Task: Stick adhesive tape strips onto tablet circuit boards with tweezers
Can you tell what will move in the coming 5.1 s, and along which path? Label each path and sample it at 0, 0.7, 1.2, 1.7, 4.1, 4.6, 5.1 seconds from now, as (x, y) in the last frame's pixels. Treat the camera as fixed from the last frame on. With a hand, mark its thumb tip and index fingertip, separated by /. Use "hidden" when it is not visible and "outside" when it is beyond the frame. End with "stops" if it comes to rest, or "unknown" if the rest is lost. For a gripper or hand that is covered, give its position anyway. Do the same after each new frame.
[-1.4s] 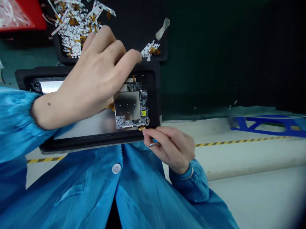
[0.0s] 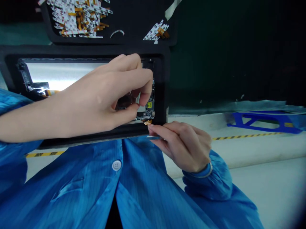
metal tweezers: (156, 138) (155, 130) (151, 129) (149, 129) hidden hidden hidden
right hand: (150, 133)/(151, 127) (149, 125)/(150, 124) (149, 121)/(151, 123) (148, 119)/(150, 124) unknown

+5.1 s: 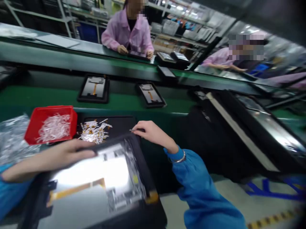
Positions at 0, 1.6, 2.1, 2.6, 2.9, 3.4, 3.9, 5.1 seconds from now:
metal tweezers: hidden (137, 154) (134, 156) (136, 162) (144, 147) (136, 144) stops
open tablet in black foam tray: (95, 188) (98, 199) stops
white adhesive strip with orange tab: hidden (121, 158) (119, 164) (120, 165) (122, 164) stops
right hand: (133, 133)/(131, 136) (125, 156)/(124, 158) (126, 158)/(121, 163) (130, 166)/(123, 163) (140, 139)/(140, 151) (126, 152)/(136, 145) (128, 149)/(138, 144) (127, 149)/(137, 145)

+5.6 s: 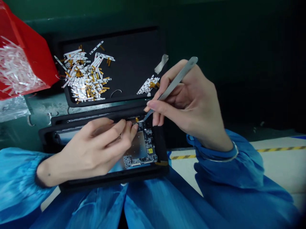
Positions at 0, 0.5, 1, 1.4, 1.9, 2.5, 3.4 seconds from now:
metal tweezers: (170, 89) (191, 164) (183, 169) (166, 196) (158, 192) (154, 189) (147, 177)
open tablet in black foam tray: (111, 150) (111, 150) (107, 148) (104, 147) (99, 145) stops
left hand: (122, 142)/(133, 132) (118, 140)/(136, 131) (119, 119)/(121, 115) (128, 130)/(123, 123) (148, 153)/(142, 158) (126, 153)/(122, 157) (130, 162)/(138, 159)
right hand: (138, 106)/(164, 94) (172, 160)/(175, 165) (165, 161)/(167, 167) (155, 172)/(153, 173) (153, 173)/(153, 173) (151, 172)/(151, 173) (152, 170)/(149, 167)

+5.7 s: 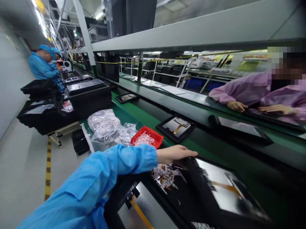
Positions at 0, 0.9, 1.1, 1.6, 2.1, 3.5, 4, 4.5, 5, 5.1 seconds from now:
metal tweezers: hidden hidden hidden (198, 172) (195, 168) hidden (215, 212) outside outside outside
open tablet in black foam tray: (226, 191) outside stops
open tablet in black foam tray: hidden (155, 217) (139, 225) (140, 221) stops
white adhesive strip with orange tab: hidden hidden (182, 165) (184, 167) (185, 164) (174, 179) (201, 194) (189, 216) outside outside
left hand: (210, 158)/(208, 156) (179, 179)/(165, 181) (173, 216)/(159, 203) (182, 168)/(178, 164) (185, 170)/(177, 165) (172, 170)/(168, 170) (192, 201)/(185, 199) (186, 216)/(177, 221) (154, 164)/(160, 165) (167, 190)/(175, 199)

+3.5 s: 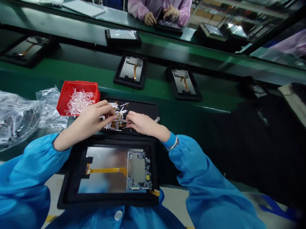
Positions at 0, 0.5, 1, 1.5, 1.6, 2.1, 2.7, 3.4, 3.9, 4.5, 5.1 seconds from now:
metal tweezers: hidden (148, 124) (153, 138) (157, 150) (157, 150) (158, 150) (174, 137) (162, 134) (163, 134) (164, 133) (165, 133)
white adhesive strip with orange tab: (122, 121) (138, 119) (136, 139) (139, 150) (139, 150) (140, 150) (143, 149) stops
left hand: (115, 116)/(113, 119) (134, 129)/(130, 132) (134, 143)/(132, 149) (97, 125)/(104, 120) (117, 136)/(126, 136) (125, 145)/(138, 148) (131, 147)/(143, 147) (131, 153)/(140, 149) (129, 160)/(143, 156) (128, 162)/(142, 157) (130, 159)/(143, 156)
right hand: (127, 126)/(128, 126) (134, 121)/(136, 122) (139, 141)/(138, 140) (147, 146)/(143, 148) (146, 146)/(142, 148) (148, 148)/(146, 153) (170, 135)/(163, 139) (151, 140)/(162, 134) (151, 140)/(163, 134) (150, 142)/(164, 135) (153, 139)/(164, 135)

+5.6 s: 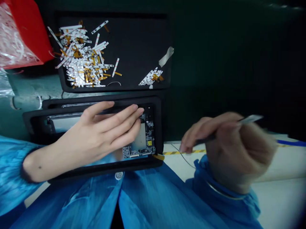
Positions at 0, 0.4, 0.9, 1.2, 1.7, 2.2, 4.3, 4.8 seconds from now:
metal tweezers: (176, 135) (173, 160) (165, 174) (157, 175) (153, 170) (150, 166) outside (301, 22)
left hand: (118, 129)/(137, 123) (124, 112)/(131, 105) (150, 150)/(143, 143) (147, 139)/(144, 144) (134, 138)/(132, 139) (134, 155)/(143, 153) unknown

